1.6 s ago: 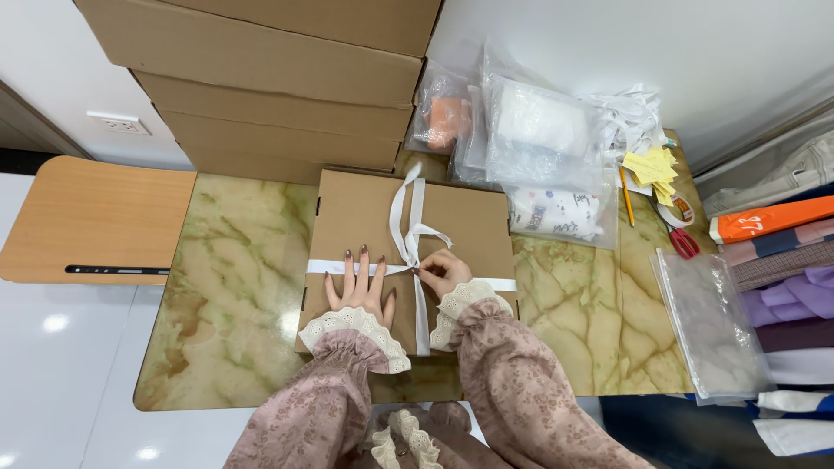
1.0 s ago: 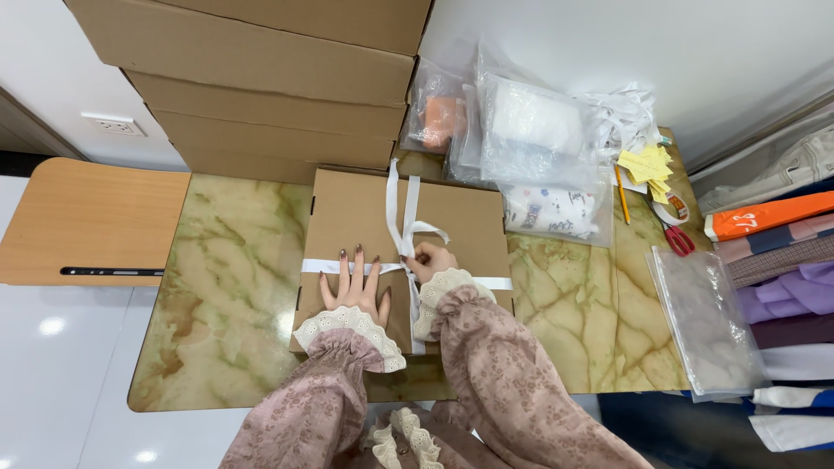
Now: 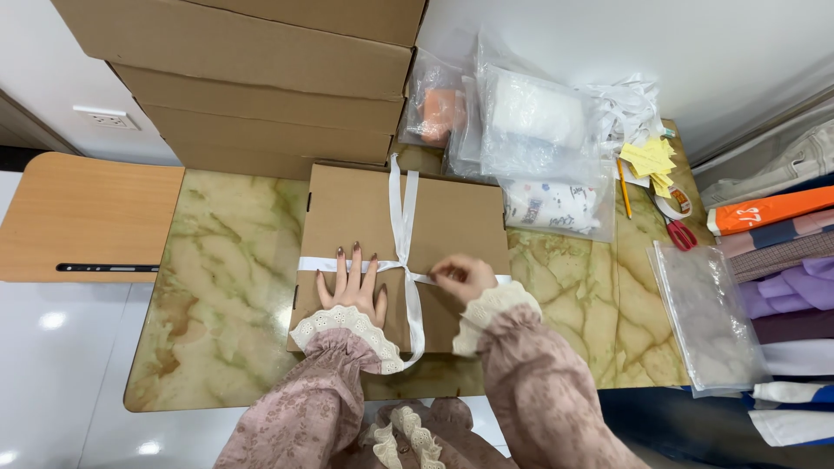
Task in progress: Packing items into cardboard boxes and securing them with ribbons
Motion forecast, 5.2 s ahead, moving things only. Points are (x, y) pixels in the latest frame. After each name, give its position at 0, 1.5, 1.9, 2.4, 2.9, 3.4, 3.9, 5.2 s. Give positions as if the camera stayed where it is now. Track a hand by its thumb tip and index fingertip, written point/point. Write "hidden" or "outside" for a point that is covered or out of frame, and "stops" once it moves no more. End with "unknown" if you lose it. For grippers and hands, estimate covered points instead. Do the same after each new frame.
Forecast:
left hand: (383, 289)/(377, 259) (404, 277)/(404, 270) (406, 276)/(402, 277) (403, 271)/(399, 275) (407, 272)/(407, 266) (408, 272)/(408, 270) (405, 276)/(405, 275) (407, 273)/(408, 268)
right hand: (429, 287)/(426, 276) (415, 280)/(424, 285) (414, 279)/(424, 283) (416, 281)/(424, 283) (415, 283)/(421, 284) (422, 280)/(420, 276) (419, 278)/(415, 269) (418, 275)/(418, 269)

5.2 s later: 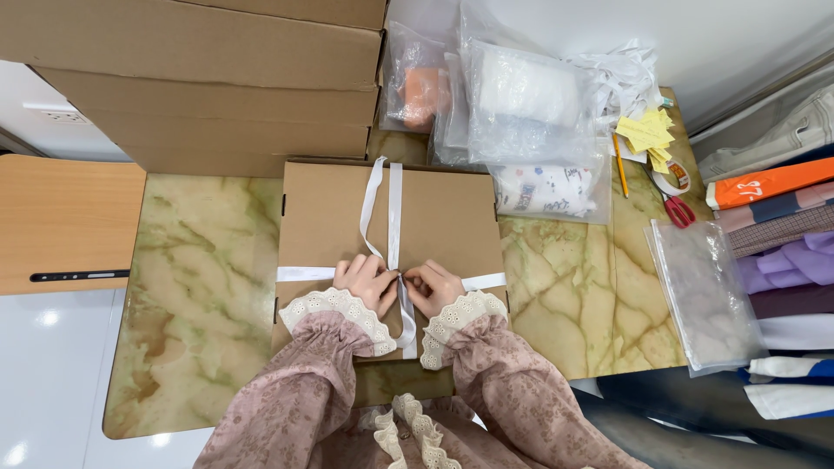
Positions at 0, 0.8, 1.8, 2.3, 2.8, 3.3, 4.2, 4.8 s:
white satin ribbon: (397, 275) (396, 274) (400, 282) (399, 283) (397, 282) (391, 290) (393, 317) (397, 307)
left hand: (395, 282)/(395, 277) (388, 277)/(386, 279) (396, 288)/(397, 282) (392, 283)/(393, 283) (392, 285)/(393, 288) (392, 300)/(391, 307) (391, 328)/(385, 321) (400, 318)/(392, 312)
right hand: (407, 282)/(406, 277) (408, 285)/(408, 279) (408, 296)/(412, 291) (405, 297)/(413, 295) (404, 294)/(411, 293) (399, 301)/(397, 284) (395, 325)/(403, 319) (403, 309)/(406, 305)

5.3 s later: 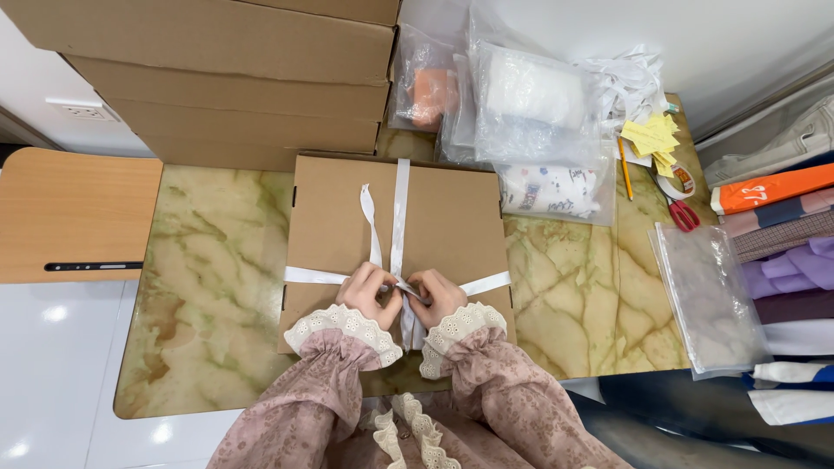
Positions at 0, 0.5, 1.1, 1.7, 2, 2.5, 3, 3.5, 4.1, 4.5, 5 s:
white satin ribbon: (401, 284) (401, 287) (396, 300) (397, 296) (394, 291) (394, 291) (383, 283) (381, 260) (395, 299) (411, 300) (415, 284)
left hand: (398, 290)/(394, 289) (393, 296)/(388, 295) (391, 303)/(378, 305) (385, 281)/(379, 293) (383, 270)/(378, 276) (387, 278)/(373, 286) (379, 286)/(367, 287) (364, 259)/(345, 265) (365, 280)/(349, 266) (375, 267)/(368, 270) (384, 162)/(393, 154)
right hand: (409, 296)/(410, 285) (407, 300)/(409, 282) (403, 310)/(408, 287) (406, 306)/(413, 299) (404, 298)/(412, 299) (406, 296)/(410, 287) (389, 288)/(396, 290) (415, 273)/(424, 286) (480, 195)/(479, 213) (473, 238)/(486, 233) (448, 255)/(454, 242)

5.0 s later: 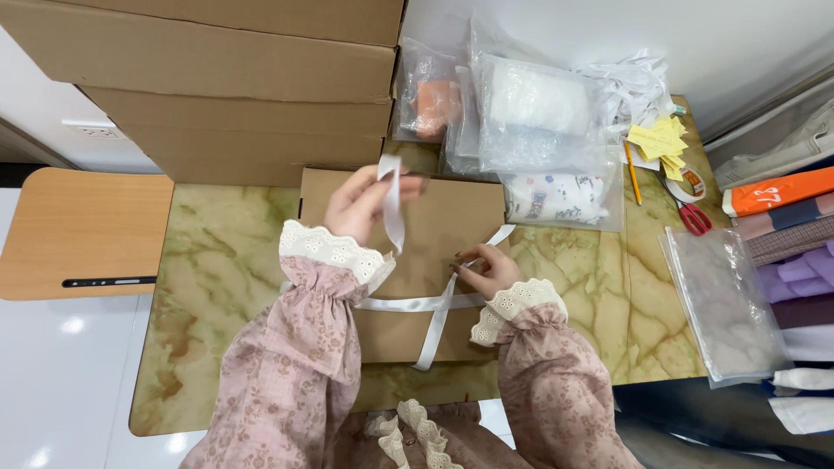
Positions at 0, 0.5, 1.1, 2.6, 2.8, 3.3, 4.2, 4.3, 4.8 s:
white satin ribbon: (424, 304) (415, 307) (413, 283) (384, 195) (392, 218) (386, 157) (521, 183) (531, 176) (597, 137)
left hand: (390, 186)/(398, 177) (385, 311)/(366, 282) (377, 283)/(369, 296) (285, 149)/(288, 217) (306, 92)/(306, 189) (378, 157)/(384, 176) (492, 249)/(473, 256) (484, 247)/(467, 257) (430, 236)/(408, 261)
right hand: (456, 271)/(461, 258) (450, 300)/(465, 297) (459, 292)/(460, 297) (500, 174)/(493, 180) (469, 191)/(456, 190) (426, 182)/(423, 211) (629, 9)/(609, 78) outside/(637, 54) outside

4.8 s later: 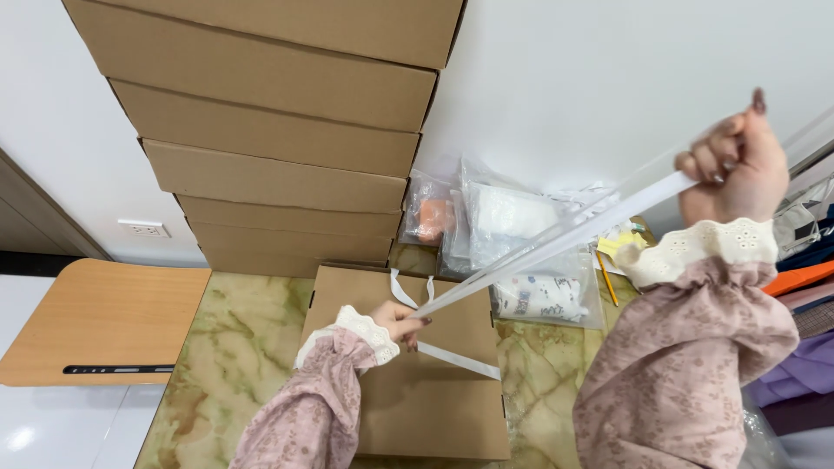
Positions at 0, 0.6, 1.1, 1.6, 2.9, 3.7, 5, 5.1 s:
white satin ribbon: (547, 244) (553, 249) (553, 265) (517, 288) (458, 271) (625, 238) (651, 269) (653, 276)
left hand: (430, 320)/(410, 341) (423, 260)/(391, 286) (407, 260)/(375, 283) (394, 250)/(365, 275) (452, 250)/(453, 259) (518, 334)/(519, 324) (630, 285)/(623, 250) (621, 300)/(611, 258)
right hand: (735, 109)/(735, 139) (714, 221)/(711, 236) (728, 258)/(737, 275) (657, 314)/(652, 304) (439, 280)/(431, 285) (627, 218)/(627, 252) (589, 288)/(591, 269) (601, 282)/(602, 267)

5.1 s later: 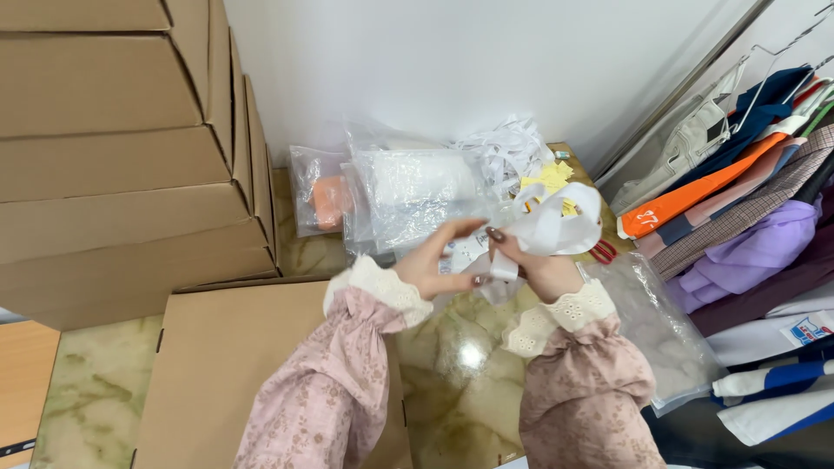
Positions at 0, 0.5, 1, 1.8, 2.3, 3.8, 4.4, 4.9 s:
flat brown cardboard box: (265, 393) (265, 393) (265, 393) (265, 393) (265, 393) (302, 375) (306, 426) (299, 436)
white satin ribbon: (541, 234) (584, 238) (516, 276) (569, 260) (557, 122) hidden hidden hidden
left hand: (491, 287)/(486, 228) (470, 302)/(468, 320) (468, 282)/(472, 268) (519, 284)/(509, 267) (504, 265)/(502, 264) (194, 358)/(155, 365) (194, 422)/(194, 440) (186, 428)/(174, 400)
right hand: (486, 254)/(489, 233) (537, 232)/(521, 231) (468, 280)/(485, 267) (541, 280)/(546, 267) (559, 141)/(563, 134) (405, 313)/(411, 292) (376, 363)/(403, 345) (387, 328)/(414, 324)

